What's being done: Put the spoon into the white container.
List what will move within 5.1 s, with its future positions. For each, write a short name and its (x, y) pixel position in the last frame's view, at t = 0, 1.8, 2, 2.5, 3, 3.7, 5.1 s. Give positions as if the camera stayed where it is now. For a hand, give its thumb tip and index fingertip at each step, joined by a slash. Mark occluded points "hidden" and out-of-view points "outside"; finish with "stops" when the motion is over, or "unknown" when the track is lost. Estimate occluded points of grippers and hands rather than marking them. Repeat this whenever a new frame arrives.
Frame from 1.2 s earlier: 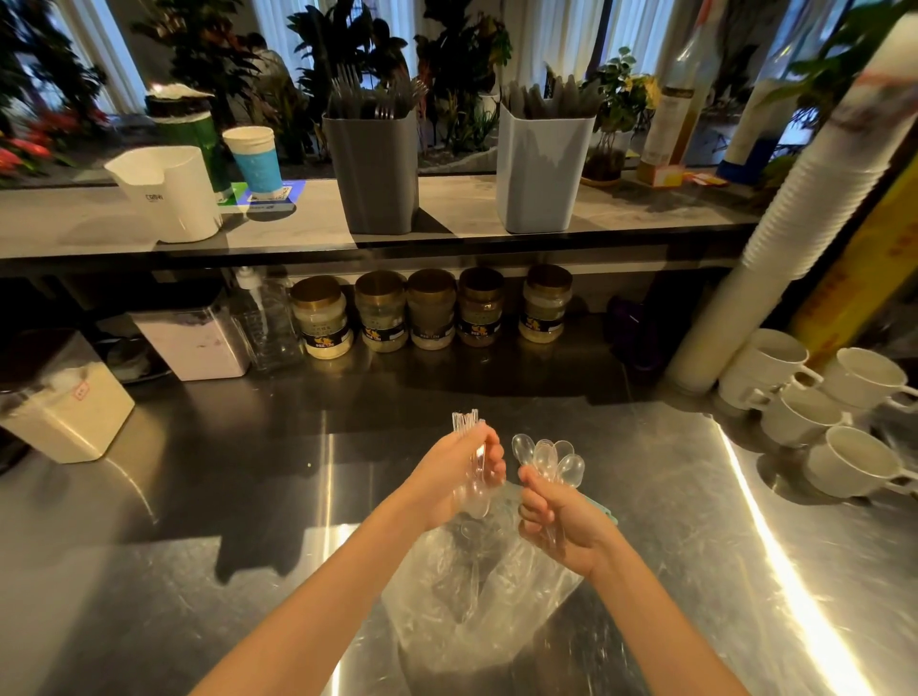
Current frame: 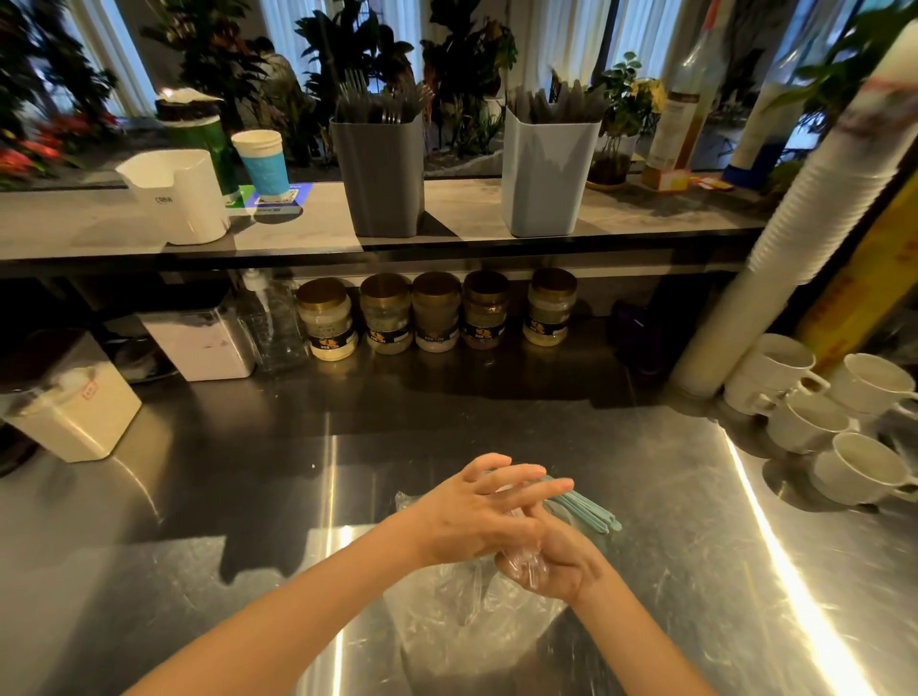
bunch of clear plastic spoons: (525, 552) (514, 496) (513, 504) (575, 510) (556, 530) (562, 548) (570, 485)
clear plastic bag: (470, 596) (470, 596) (470, 596) (470, 596) (484, 554) (479, 556) (477, 557)
left hand: (519, 535)/(531, 533) (557, 464)/(541, 452) (533, 461)/(547, 444) (484, 535)/(487, 551) (484, 546)/(492, 517) (509, 568)/(521, 560) (513, 486)/(519, 504)
right hand: (508, 520)/(500, 524) (513, 490)/(473, 504) (482, 495)/(476, 485) (539, 499)/(551, 509) (521, 535)/(520, 530) (536, 556)/(538, 548) (541, 466)/(530, 475)

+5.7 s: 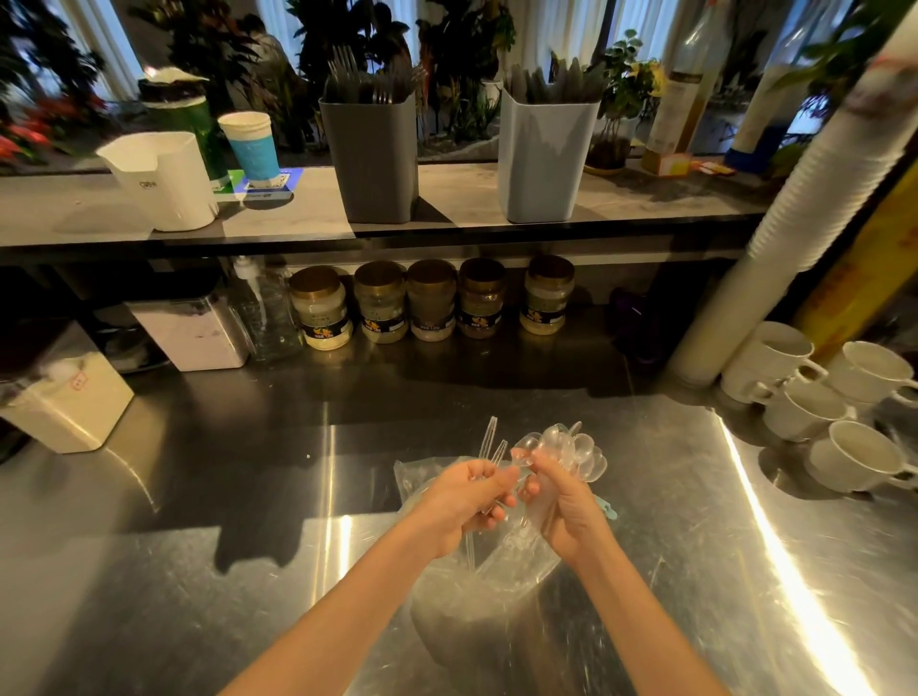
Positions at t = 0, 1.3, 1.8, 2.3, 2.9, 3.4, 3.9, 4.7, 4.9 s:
bunch of clear plastic spoons: (562, 466) (545, 465) (536, 479) (528, 491) (523, 500) (512, 494) (500, 497) (520, 511) (561, 507)
left hand: (523, 470)/(515, 481) (501, 463)/(513, 488) (484, 453)/(492, 448) (477, 500)/(494, 487) (466, 493)/(512, 473) (467, 498)/(513, 473) (500, 419)/(521, 405) (541, 456)/(556, 468) (481, 461)/(496, 475)
right hand: (521, 455)/(515, 455) (507, 452)/(507, 455) (504, 466)/(499, 475) (493, 485)/(478, 493) (504, 506)/(475, 502) (479, 525)/(473, 512) (472, 526)/(472, 517) (481, 521)/(487, 511) (525, 510)/(519, 498)

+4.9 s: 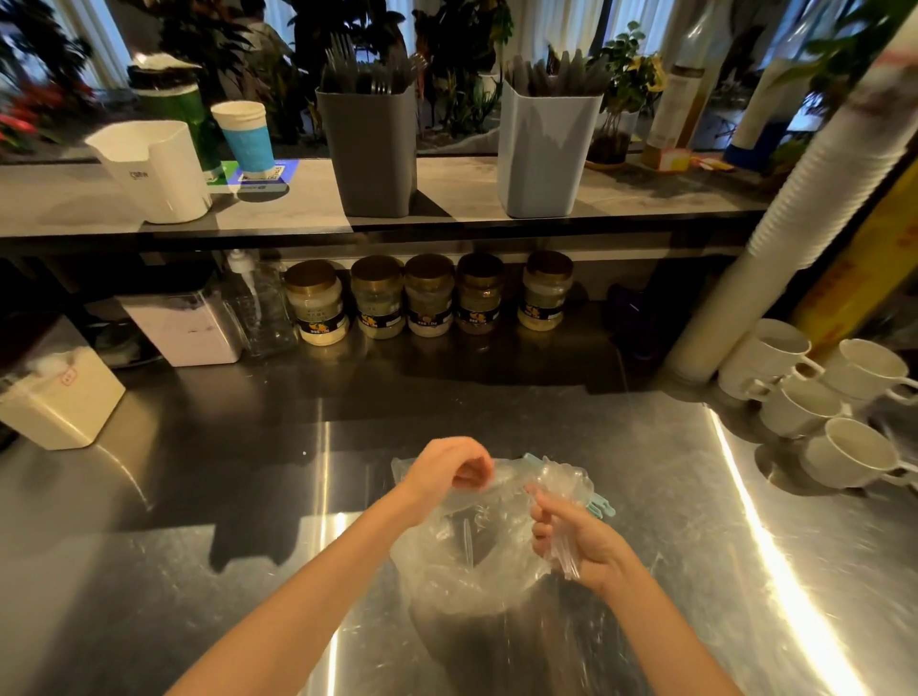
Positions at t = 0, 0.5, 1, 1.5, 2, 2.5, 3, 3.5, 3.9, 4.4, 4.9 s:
bunch of clear plastic spoons: (562, 505) (550, 499) (547, 506) (540, 510) (546, 508) (557, 479) (565, 497) (521, 515) (530, 489) (557, 500) (565, 508)
left hand: (481, 459)/(496, 473) (477, 523)/(481, 507) (483, 537)/(493, 515) (488, 546)/(489, 554) (462, 538)/(475, 554) (475, 530)/(476, 530) (455, 495)/(474, 510) (482, 469)/(495, 482) (494, 482)/(500, 446) (527, 509)/(536, 487) (459, 546)/(471, 519)
right hand: (526, 509)/(519, 496) (513, 496)/(507, 488) (518, 522)/(524, 511) (518, 532)/(527, 498) (522, 526)/(534, 494) (523, 489)/(548, 462) (525, 503)/(526, 499) (493, 521)/(472, 525) (492, 494)/(486, 486) (520, 488)/(509, 489) (528, 503)/(527, 504)

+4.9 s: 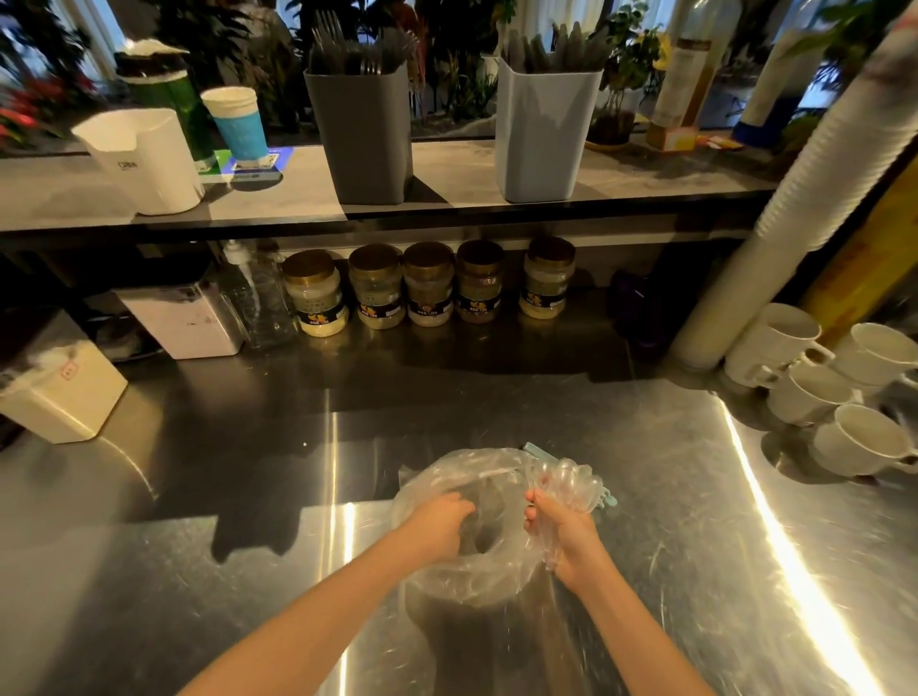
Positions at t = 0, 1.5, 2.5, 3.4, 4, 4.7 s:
bunch of clear plastic spoons: (564, 498) (577, 472) (573, 474) (564, 488) (567, 490) (530, 499)
left hand: (458, 536)/(470, 509) (489, 474)/(502, 491) (485, 433)/(526, 463) (548, 501)/(551, 476) (509, 521)/(549, 484) (441, 520)/(442, 508)
right hand: (527, 493)/(525, 494) (542, 463)/(542, 467) (534, 473)/(539, 475) (546, 456)/(520, 465) (536, 466)/(526, 475) (496, 493)/(500, 508)

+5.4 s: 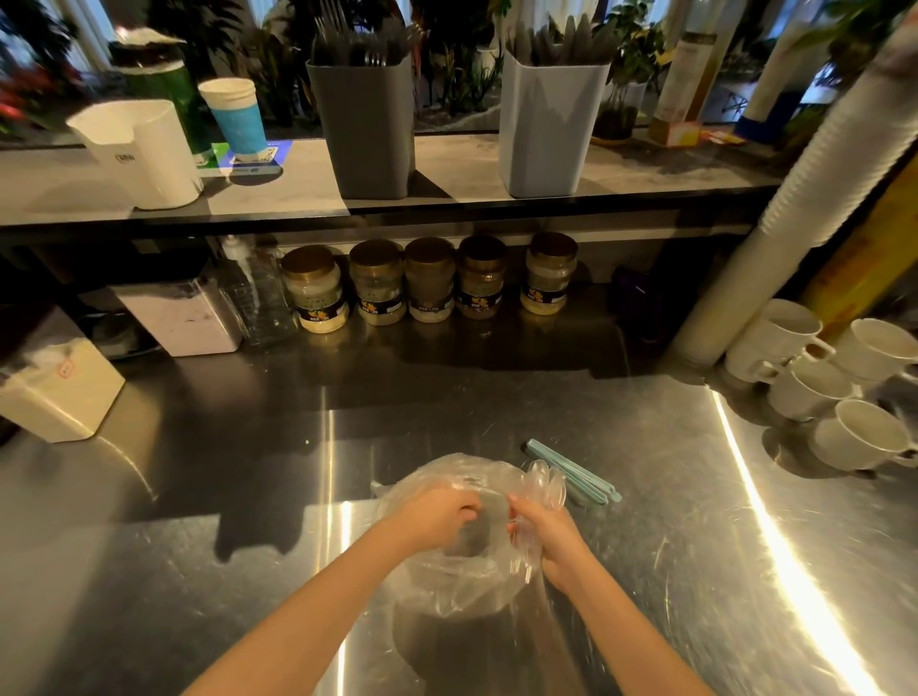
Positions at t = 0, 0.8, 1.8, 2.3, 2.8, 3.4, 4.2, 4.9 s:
bunch of clear plastic spoons: (536, 505) (546, 496) (556, 468) (549, 472) (523, 466) (590, 505) (579, 481) (578, 466)
clear plastic bag: (462, 535) (446, 546) (446, 546) (446, 546) (446, 546) (460, 537) (476, 523) (484, 521)
left hand: (476, 509)/(486, 508) (456, 455)/(458, 456) (481, 480)/(501, 473) (500, 443)/(513, 434) (547, 461)/(548, 459) (458, 541)/(456, 557) (509, 534)/(504, 524) (517, 498)/(519, 497)
right hand: (503, 502)/(501, 509) (519, 479)/(508, 486) (512, 461)/(523, 458) (492, 476)/(516, 457) (490, 498)/(497, 480) (562, 518)/(567, 514) (547, 480)/(556, 478) (543, 472)/(545, 467)

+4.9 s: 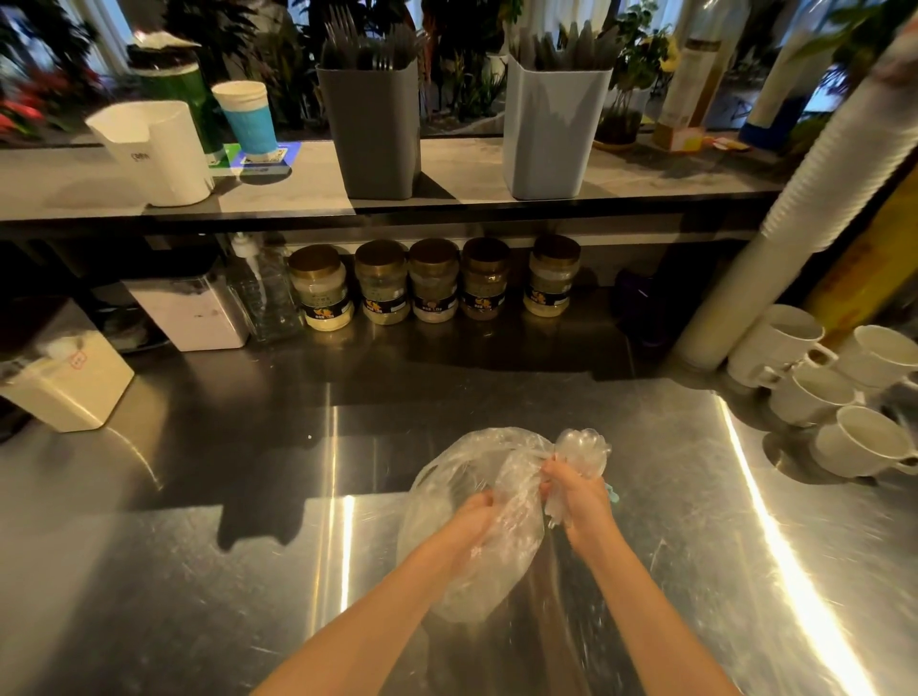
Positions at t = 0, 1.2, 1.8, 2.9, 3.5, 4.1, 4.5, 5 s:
bunch of clear plastic spoons: (575, 465) (559, 491) (579, 451) (591, 475) (601, 480) (602, 477) (590, 472) (594, 462)
clear plastic bag: (480, 517) (480, 518) (493, 482) (496, 480) (505, 482) (496, 485) (485, 488) (485, 518)
few clear plastic spoons: hidden hidden hidden hidden hidden hidden (481, 471) (462, 411)
left hand: (515, 496)/(516, 495) (502, 506)/(507, 505) (476, 468)/(484, 467) (481, 472)/(476, 473) (481, 495)/(468, 474) (474, 486)/(480, 484) (481, 484)/(478, 495) (472, 419)/(476, 433)
right hand: (540, 470)/(543, 466) (532, 500)/(539, 487) (558, 453)/(573, 443) (564, 486)/(577, 475) (573, 487)/(587, 480) (576, 480)/(587, 477) (560, 475)/(572, 473) (567, 467)/(583, 462)

